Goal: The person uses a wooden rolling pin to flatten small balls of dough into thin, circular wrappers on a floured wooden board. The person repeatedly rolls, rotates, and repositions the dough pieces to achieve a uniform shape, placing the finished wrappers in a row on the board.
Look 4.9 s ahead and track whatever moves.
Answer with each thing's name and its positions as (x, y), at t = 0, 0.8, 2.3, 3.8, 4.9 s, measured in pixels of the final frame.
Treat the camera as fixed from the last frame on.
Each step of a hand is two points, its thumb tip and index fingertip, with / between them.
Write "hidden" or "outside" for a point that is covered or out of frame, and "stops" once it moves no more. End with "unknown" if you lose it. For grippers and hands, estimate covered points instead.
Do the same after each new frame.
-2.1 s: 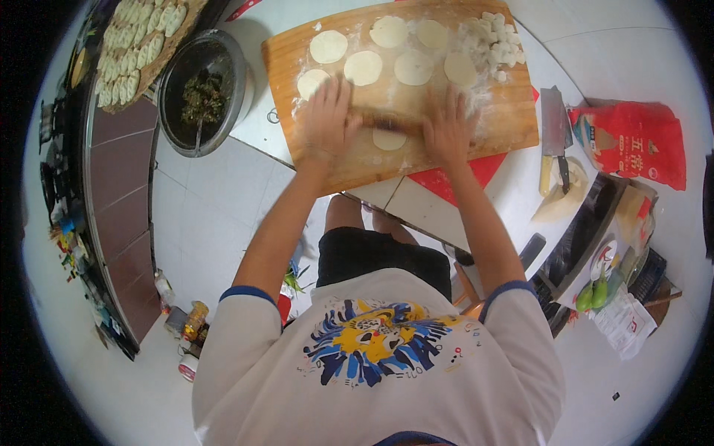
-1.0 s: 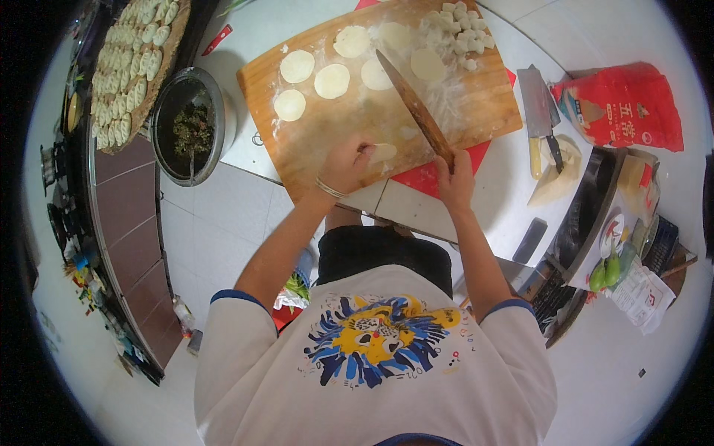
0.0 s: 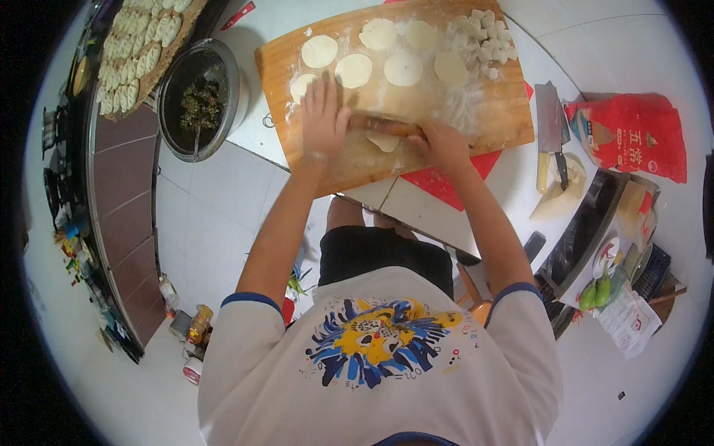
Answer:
wooden rolling pin: (385, 126) (456, 128) (428, 109) (387, 97) (378, 150)
dough wrapper: (384, 138) (392, 144) (514, 90) stops
dough wrapper: hidden hidden hidden (407, 118) (378, 135)
left hand: (348, 112)/(335, 84) (387, 139)/(383, 131) (406, 114)/(390, 84) (375, 127)/(369, 109) (350, 162)/(336, 132)
right hand: (412, 141)/(421, 126) (475, 176)/(465, 181) (457, 161)/(454, 162) (423, 137)/(423, 138) (409, 136)/(414, 104)

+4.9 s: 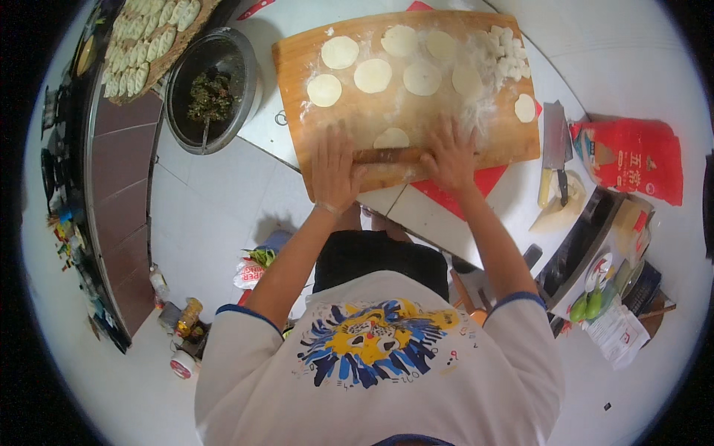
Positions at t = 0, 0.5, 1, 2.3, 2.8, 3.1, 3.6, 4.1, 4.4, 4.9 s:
wooden rolling pin: (390, 156) (392, 145) (436, 108) (404, 138) (458, 106) (450, 117) (458, 119) (462, 116) (463, 116) (497, 127)
dough wrapper: (392, 140) (392, 140) (395, 144) (396, 146) (403, 141) (400, 145) (395, 149) (399, 155) (376, 144) (325, 123)
left hand: (362, 166)/(350, 134) (354, 146)/(343, 114) (387, 133)/(387, 120) (378, 126)/(375, 94) (401, 160)/(408, 130) (400, 162)/(399, 133) (387, 143)/(382, 134) (386, 155)/(377, 145) (362, 143)/(354, 140) (466, 91)/(460, 68)
right hand: (422, 145)/(429, 113) (415, 161)/(423, 133) (455, 156)/(462, 152) (428, 160)/(437, 138) (464, 156)/(467, 153) (460, 168)/(463, 163) (463, 169)/(465, 165) (464, 168)/(466, 164) (465, 168)/(466, 164) (488, 178)/(485, 174)

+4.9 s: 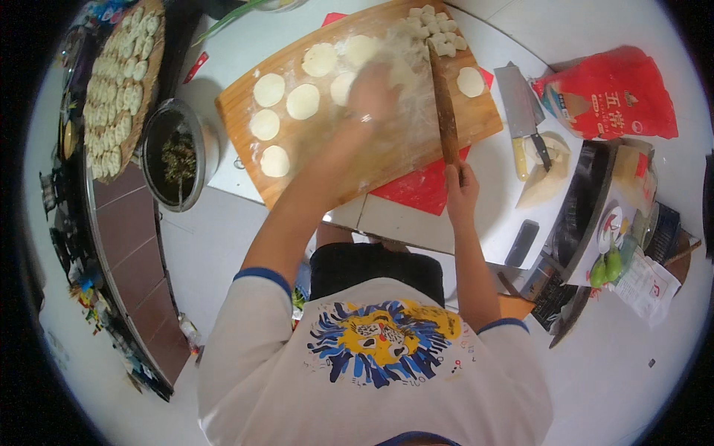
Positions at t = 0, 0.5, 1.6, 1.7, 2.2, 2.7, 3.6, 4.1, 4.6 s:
wooden rolling pin: (445, 111) (467, 129) (363, 154) (360, 171) (362, 155) (399, 129) (376, 169) (381, 142) (422, 115)
dough wrapper: hidden hidden hidden (361, 159) (361, 159) (382, 155) (377, 154) (377, 154) (383, 152)
left hand: (400, 86)/(387, 65) (399, 116)/(404, 103) (330, 155)/(313, 126) (329, 178)/(311, 150) (332, 163)/(308, 137) (385, 172)/(378, 142) (346, 170)/(329, 139) (346, 128)/(321, 100) (385, 168)/(397, 132)
right hand: (448, 166)/(447, 163) (463, 183)/(459, 180) (390, 145)/(394, 118) (390, 161)/(390, 133) (401, 166)/(401, 147) (435, 163)/(444, 152) (406, 167)/(408, 140) (410, 156)/(416, 139) (447, 156)/(460, 144)

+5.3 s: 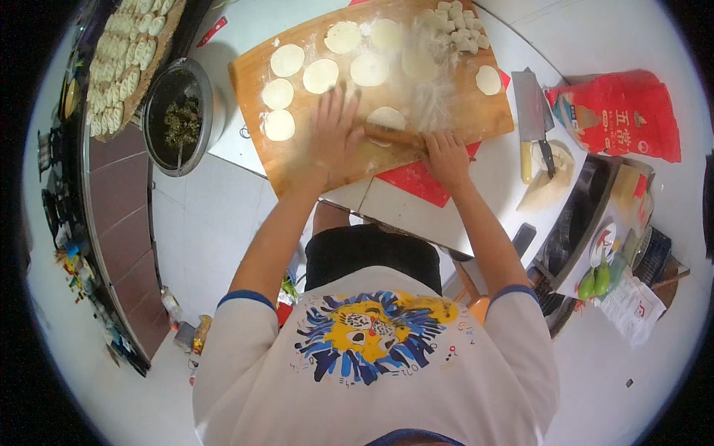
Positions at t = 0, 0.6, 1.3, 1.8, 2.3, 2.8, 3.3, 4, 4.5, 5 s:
wooden rolling pin: (394, 136) (487, 107) (478, 106) (433, 104) (431, 110) (431, 108) (428, 105) (393, 130) (371, 141) (378, 124)
left hand: (360, 134)/(347, 101) (458, 98)/(459, 69) (455, 46)/(455, 36) (368, 149)/(363, 132) (374, 146)/(371, 134) (364, 148)/(364, 130) (373, 147)/(365, 133) (347, 132)/(320, 102) (345, 139)/(329, 106) (346, 119)/(327, 93)
right hand: (419, 156)/(425, 132) (480, 160)/(487, 157) (472, 162)/(475, 160) (437, 159)/(443, 154) (434, 164)/(440, 160) (433, 163)/(440, 159) (432, 160)/(438, 156) (425, 161)/(433, 147) (399, 134)/(403, 104) (408, 147)/(421, 135)

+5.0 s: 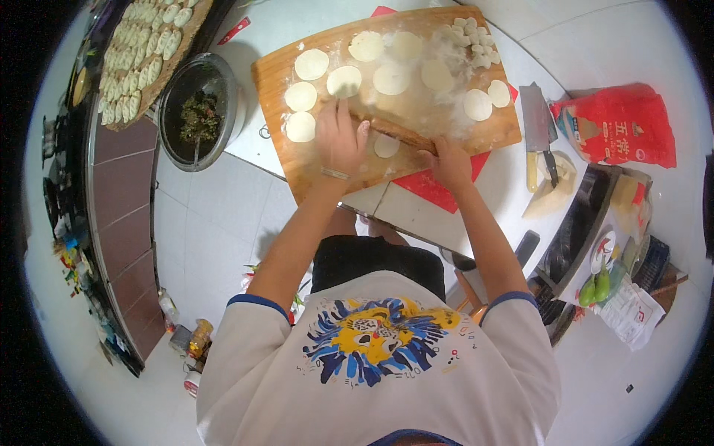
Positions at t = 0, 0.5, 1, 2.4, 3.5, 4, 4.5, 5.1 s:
wooden rolling pin: (395, 130) (416, 145) (401, 139) (447, 121) (396, 154) (402, 121) (461, 118) (481, 132)
dough wrapper: (386, 145) (386, 145) (386, 145) (409, 141) (397, 141) (412, 140) (434, 89) (440, 67)
left hand: (366, 125)/(348, 98) (384, 155)/(377, 127) (376, 136)/(364, 104) (403, 145)/(399, 140) (375, 157)/(372, 124) (405, 138)/(405, 130) (437, 87)/(432, 76) (450, 40)/(443, 25)
right hand: (422, 154)/(434, 143) (447, 169)/(456, 159) (425, 135)/(431, 108) (458, 169)/(467, 164) (417, 172)/(428, 150) (429, 170)/(430, 171) (463, 166)/(477, 163) (477, 185)/(488, 185)

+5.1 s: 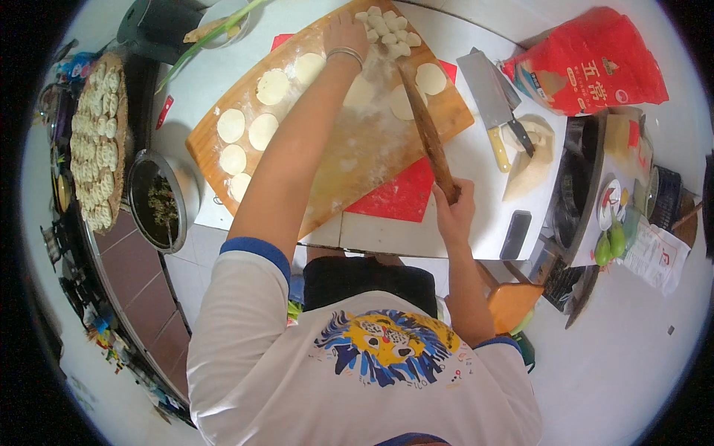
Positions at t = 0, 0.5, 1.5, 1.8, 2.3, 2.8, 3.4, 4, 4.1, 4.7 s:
wooden rolling pin: (425, 128) (397, 136) (327, 180) (326, 192) (327, 172) (367, 135) (333, 177) (330, 168) (341, 197) (331, 166)
dough wrapper: (355, 76) (351, 55) stops
dough wrapper: hidden (326, 164) (322, 179) (321, 183) (321, 183) (337, 176) (310, 189) (310, 189) (310, 189) (323, 195)
left hand: (365, 39)/(352, 26) (320, 168)/(325, 154) (296, 182)/(276, 158) (306, 197)/(287, 171) (301, 184)/(273, 164) (348, 176)/(343, 153) (319, 201)/(292, 178) (311, 191)/(281, 170) (323, 211)/(296, 188) (332, 185)/(329, 178)
right hand: (435, 188)/(449, 183) (413, 190)/(428, 181) (357, 178)/(360, 159) (353, 178)/(349, 147) (365, 177)/(368, 158) (404, 169)/(412, 155) (356, 163)/(349, 133) (353, 162)/(348, 135) (371, 186)/(362, 163) (367, 188)/(376, 172)

